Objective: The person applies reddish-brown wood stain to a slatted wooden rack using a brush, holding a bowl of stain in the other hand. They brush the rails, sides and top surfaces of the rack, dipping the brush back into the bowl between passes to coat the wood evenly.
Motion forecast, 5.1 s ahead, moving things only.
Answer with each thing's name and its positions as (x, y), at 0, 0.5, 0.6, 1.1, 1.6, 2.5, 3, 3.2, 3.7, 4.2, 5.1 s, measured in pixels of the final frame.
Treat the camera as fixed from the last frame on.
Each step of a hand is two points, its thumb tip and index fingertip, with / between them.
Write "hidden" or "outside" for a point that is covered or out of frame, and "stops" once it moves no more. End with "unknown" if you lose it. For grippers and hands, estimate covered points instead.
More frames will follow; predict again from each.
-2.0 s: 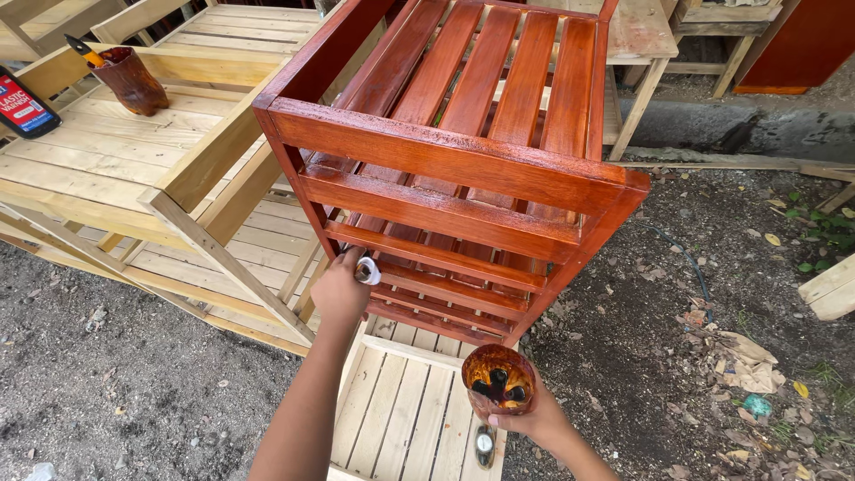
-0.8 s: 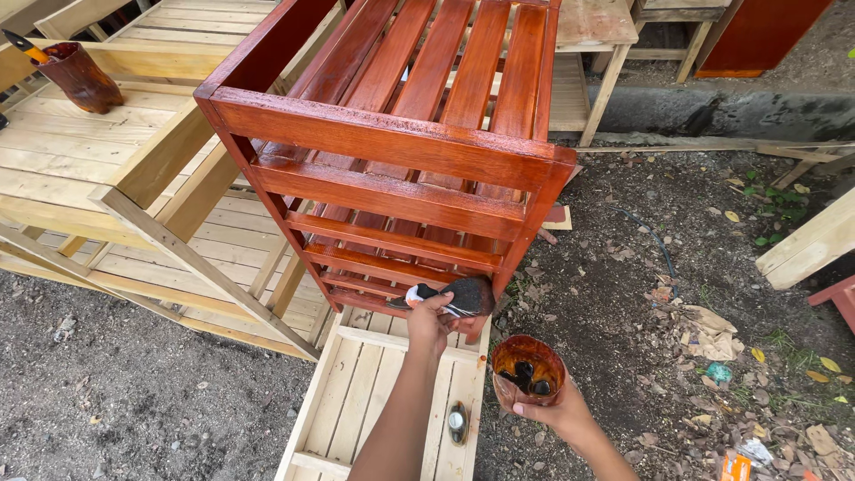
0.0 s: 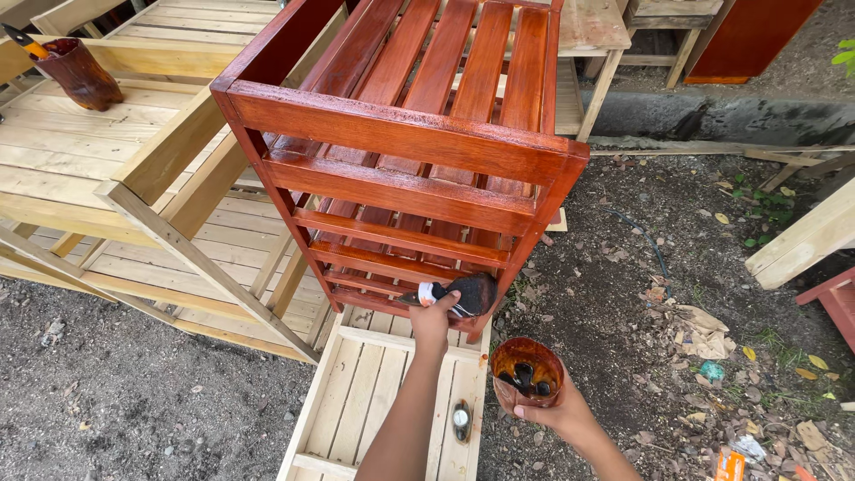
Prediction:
paintbrush with white wrapping: (452, 295) (485, 305) (476, 294) (341, 264) (277, 271) (487, 307) (420, 361) (418, 368) (446, 338) (441, 303) (336, 277)
cut plastic bottle bowl of stain: (526, 375) (549, 368) (548, 365) (520, 355) (512, 355) (559, 407) (560, 422) (562, 408) (537, 396) (509, 374) (507, 374)
left hand: (457, 290)/(448, 289) (493, 322)/(491, 309) (478, 309)/(473, 297) (345, 275)/(331, 267) (281, 278)/(267, 277) (498, 317)/(487, 307) (436, 353)/(428, 351) (421, 370)/(418, 360) (441, 377)/(445, 365) (431, 320)/(422, 315) (350, 294)/(344, 283)
right hand: (517, 408)/(534, 357) (537, 396)/(558, 354) (536, 394)/(554, 350) (511, 386)/(526, 341) (503, 385)/(517, 341) (547, 439)/(559, 392) (549, 455)/(563, 407) (551, 441)/(563, 395) (528, 429)/(543, 383) (495, 405)/(515, 358) (493, 406)/(513, 364)

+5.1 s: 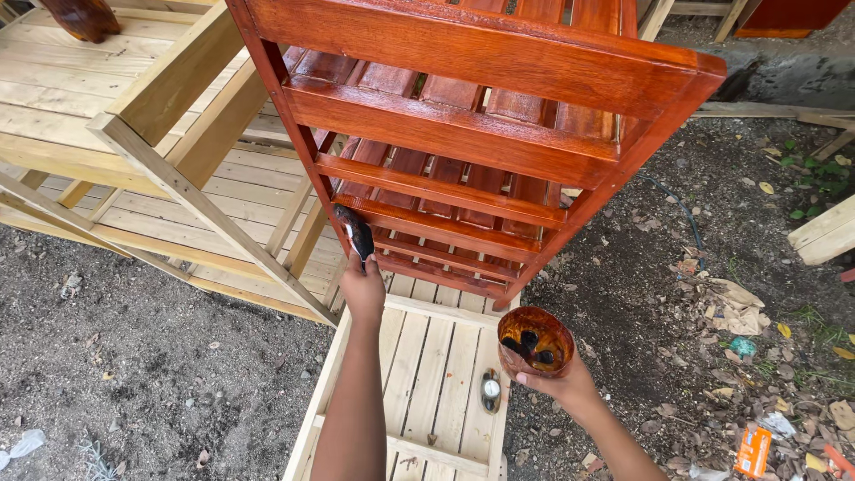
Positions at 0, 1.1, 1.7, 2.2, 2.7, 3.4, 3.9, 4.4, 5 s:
paintbrush with white wrapping: (357, 237) (518, 279) (495, 304) (389, 269) (345, 264) (367, 275) (349, 255) (341, 290) (357, 254)
cut plastic bottle bowl of stain: (536, 345) (585, 366) (576, 366) (541, 349) (532, 344) (534, 349) (519, 347) (511, 344) (519, 345)
left hand: (372, 255)/(365, 243) (521, 311)/(514, 295) (481, 322)/(480, 305) (380, 289)/(372, 279) (347, 281)/(340, 278) (375, 299)/(373, 284) (362, 271)/(358, 267) (355, 312)/(340, 299) (373, 255)/(373, 257)
right hand: (521, 377)/(542, 334) (567, 393)/(590, 352) (560, 394)/(583, 353) (525, 379)/(547, 338) (517, 375)/(538, 333) (520, 378)/(540, 335) (505, 378)/(524, 330) (499, 374)/(520, 328) (506, 377)/(530, 331)

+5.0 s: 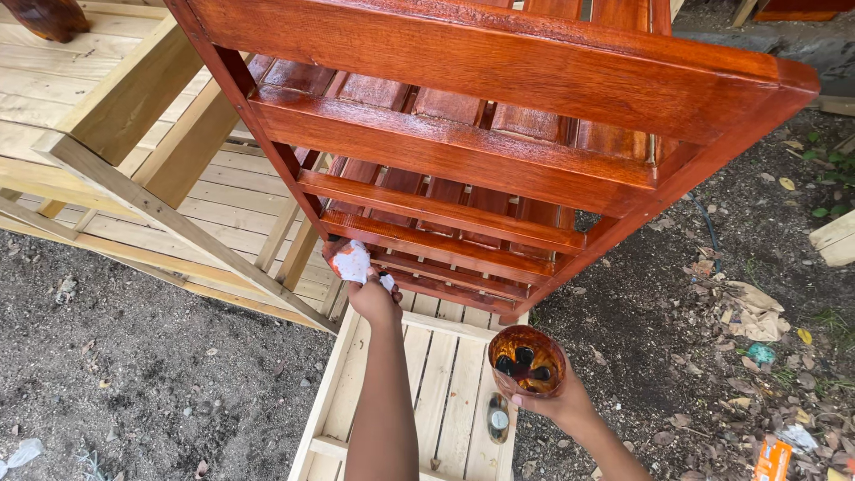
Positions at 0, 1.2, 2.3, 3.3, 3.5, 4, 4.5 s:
paintbrush with white wrapping: (354, 265) (350, 264) (352, 326) (417, 266) (465, 284) (479, 291) (466, 289)
cut plastic bottle bowl of stain: (526, 362) (523, 355) (545, 358) (564, 366) (566, 368) (582, 373) (571, 371)
left hand: (371, 265)/(371, 267) (368, 271)/(371, 275) (365, 349)/(344, 346) (416, 285)/(415, 287) (469, 316)/(469, 313) (466, 297)/(462, 306) (445, 291)/(446, 301)
right hand: (513, 397)/(538, 346) (508, 389)/(529, 340) (529, 392)/(549, 342) (546, 401)/(573, 352) (549, 404)/(574, 354) (565, 409)/(592, 358) (553, 407)/(576, 354)

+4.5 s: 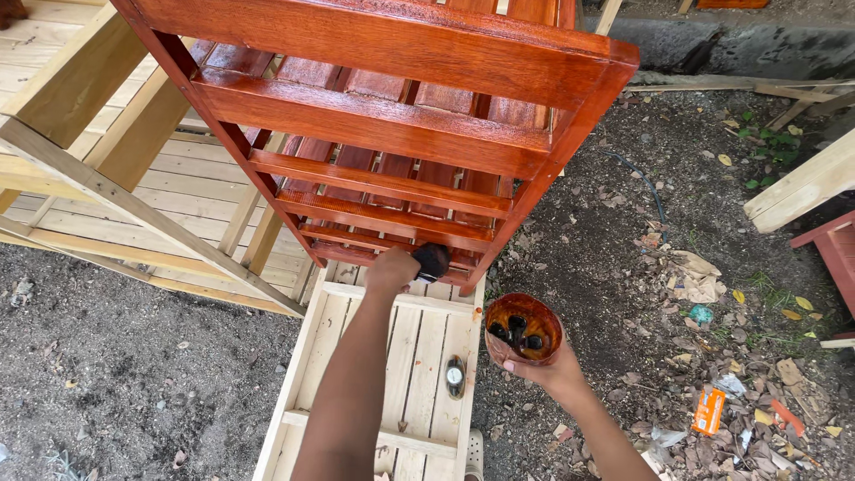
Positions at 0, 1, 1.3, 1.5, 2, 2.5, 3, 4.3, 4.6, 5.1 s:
paintbrush with white wrapping: (427, 265) (428, 261) (447, 266) (455, 264) (465, 271) (464, 277) (453, 273) (452, 285) (449, 287) (453, 294)
cut plastic bottle bowl of stain: (522, 333) (537, 337) (542, 340) (547, 339) (525, 338) (541, 340) (535, 340) (521, 362) (506, 357) (508, 351)
left hand: (407, 267)/(410, 277) (427, 263)/(416, 269) (443, 270)/(432, 273) (450, 270)/(436, 268) (458, 278)/(449, 278) (459, 270)/(465, 282) (441, 279)/(436, 275) (446, 285)/(436, 296) (441, 292)/(427, 300) (445, 300)/(432, 303)
right hand: (506, 365)/(528, 318) (520, 370)/(544, 323) (527, 373)/(549, 329) (531, 371)/(552, 327) (509, 370)/(531, 324) (529, 373)/(550, 328) (522, 373)/(541, 329) (503, 391)/(525, 352) (491, 388)/(513, 347) (492, 380)/(510, 341)

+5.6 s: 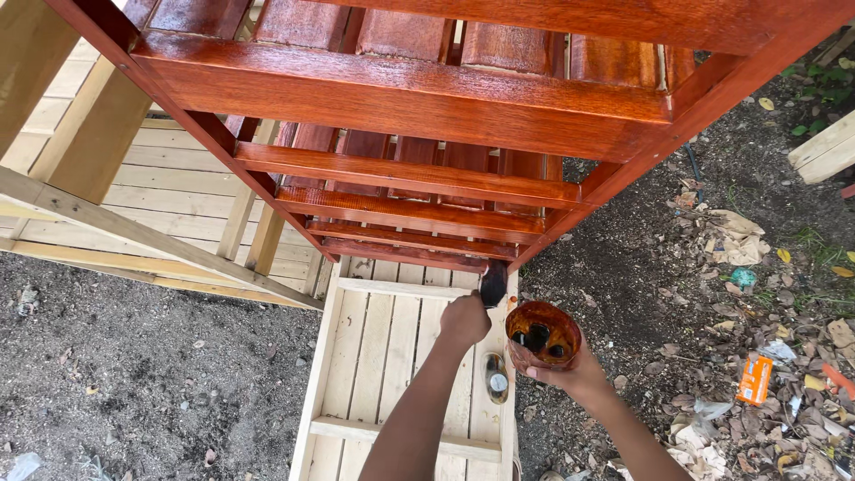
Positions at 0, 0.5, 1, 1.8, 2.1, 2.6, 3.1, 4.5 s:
paintbrush with white wrapping: (492, 287) (460, 276) (351, 261) (382, 266) (341, 260) (372, 268) (347, 255) (351, 260)
cut plastic bottle bowl of stain: (542, 338) (542, 333) (538, 324) (527, 322) (527, 317) (518, 318) (510, 318) (496, 329)
left hand: (484, 308)/(478, 298) (455, 285)/(456, 291) (357, 274)/(359, 279) (383, 274)/(386, 276) (346, 268)/(349, 270) (376, 284)/(375, 278) (354, 260)/(360, 263) (349, 266)/(358, 267)
right hand: (528, 370)/(547, 322) (529, 366)/(545, 316) (525, 359)/(544, 309) (515, 356)/(533, 302) (514, 353)/(533, 302) (506, 353)/(525, 300) (500, 356)/(519, 297) (488, 366)/(506, 306)

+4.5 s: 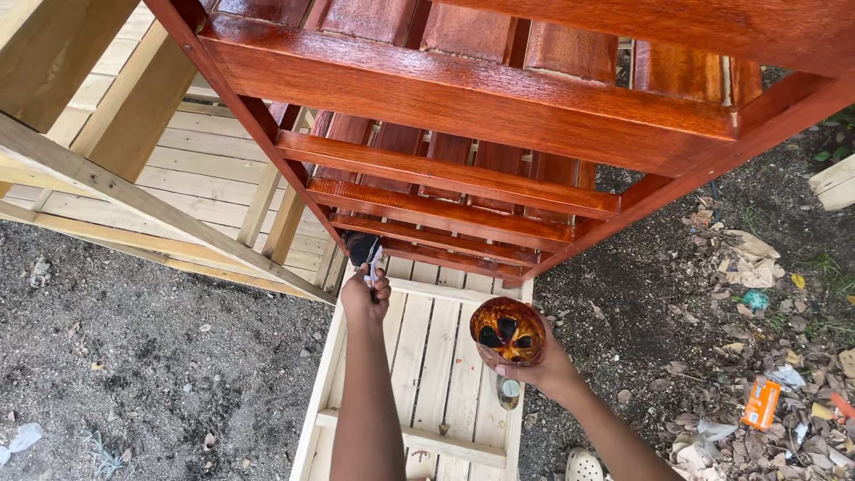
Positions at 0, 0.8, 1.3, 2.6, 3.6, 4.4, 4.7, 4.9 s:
paintbrush with white wrapping: (366, 255) (340, 234) (426, 257) (355, 276) (346, 245) (305, 164) (262, 95) (198, 3)
cut plastic bottle bowl of stain: (508, 334) (531, 341) (551, 340) (456, 307) (462, 310) (459, 275) (450, 256) (444, 246)
left hand: (363, 261)/(372, 262) (350, 254)/(347, 254) (427, 279)/(421, 266) (358, 284)/(364, 291) (349, 257)/(346, 263) (307, 178)/(311, 196) (266, 114)/(281, 138) (208, 39)/(230, 66)
right hand: (498, 370)/(519, 311) (520, 377)/(541, 319) (537, 376)/(561, 320) (455, 341)/(462, 285) (464, 349)/(467, 292) (463, 317)/(464, 248) (456, 302)/(457, 225) (449, 297)/(448, 217)

